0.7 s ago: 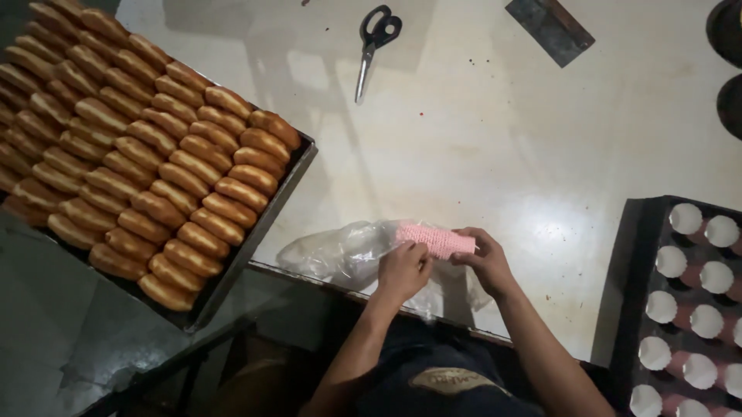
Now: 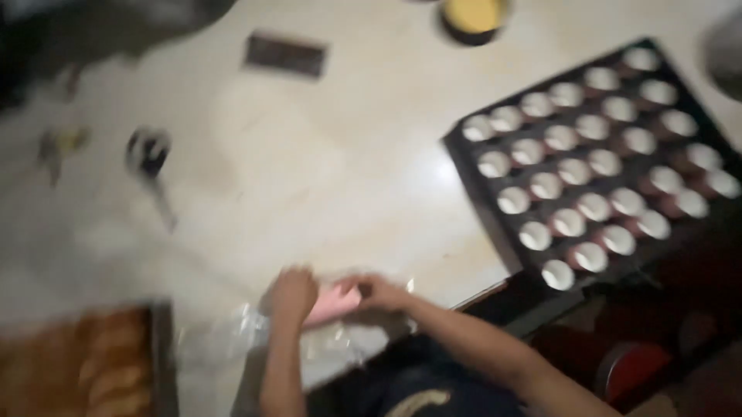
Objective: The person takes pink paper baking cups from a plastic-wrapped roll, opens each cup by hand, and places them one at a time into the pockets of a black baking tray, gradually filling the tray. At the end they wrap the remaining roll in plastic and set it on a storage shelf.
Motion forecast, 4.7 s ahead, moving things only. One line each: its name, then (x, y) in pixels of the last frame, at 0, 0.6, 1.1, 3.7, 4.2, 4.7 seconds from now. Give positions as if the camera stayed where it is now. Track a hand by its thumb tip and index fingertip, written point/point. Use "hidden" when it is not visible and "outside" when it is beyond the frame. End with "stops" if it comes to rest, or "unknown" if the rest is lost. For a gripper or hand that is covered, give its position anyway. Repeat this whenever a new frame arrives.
roll of pink paper baking cups in clear plastic wrap: (330, 303) (340, 284) (275, 289) hidden hidden (148, 319)
left hand: (318, 280)/(309, 271) (343, 283)/(329, 268) (337, 307)/(298, 292) unknown
right hand: (357, 310)/(344, 293) (362, 298)/(361, 277) (337, 306)/(331, 290) unknown

